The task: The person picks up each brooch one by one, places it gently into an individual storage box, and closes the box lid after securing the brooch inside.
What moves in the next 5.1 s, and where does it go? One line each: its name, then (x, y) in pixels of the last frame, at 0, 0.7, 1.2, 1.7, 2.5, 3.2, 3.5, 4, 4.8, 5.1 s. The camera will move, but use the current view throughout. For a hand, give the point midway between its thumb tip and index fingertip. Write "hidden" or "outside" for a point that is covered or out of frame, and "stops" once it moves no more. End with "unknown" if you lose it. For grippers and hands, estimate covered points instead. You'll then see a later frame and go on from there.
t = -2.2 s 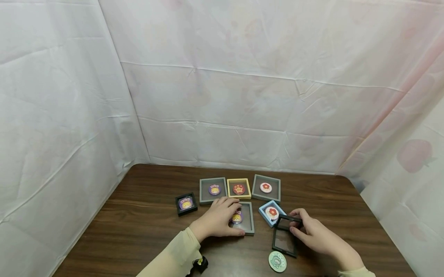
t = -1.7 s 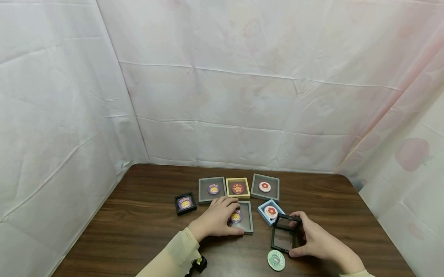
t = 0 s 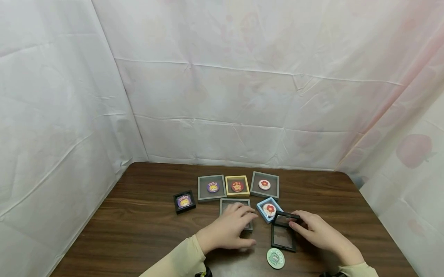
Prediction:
black hinged display box: (284, 232) (292, 227) (293, 227) (288, 229) (274, 235) (270, 234) stops
round pale green brooch: (275, 258) (276, 258) (275, 258) (271, 256) (267, 239) (269, 238) (268, 236) stops
left hand: (257, 231) (279, 258) (279, 263) (272, 262) (267, 244) (268, 244) (268, 242) (263, 230) (261, 237) (262, 238)
right hand: (289, 225) (298, 221) (299, 221) (295, 225) (282, 230) (277, 230) (276, 229) (275, 229) (273, 238) (273, 237)

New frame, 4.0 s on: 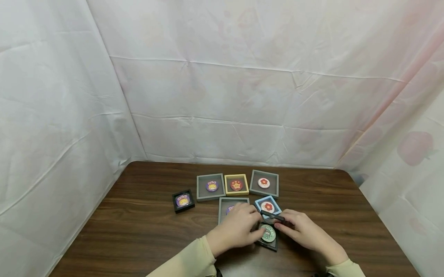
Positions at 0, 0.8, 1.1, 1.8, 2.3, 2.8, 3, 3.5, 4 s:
left hand: (262, 229) (261, 236) (262, 237) (263, 233) (263, 234) (263, 235) (262, 235) (263, 234) (251, 219)
right hand: (275, 228) (272, 237) (272, 236) (273, 237) (273, 237) (272, 237) (272, 238) (272, 237) (275, 229)

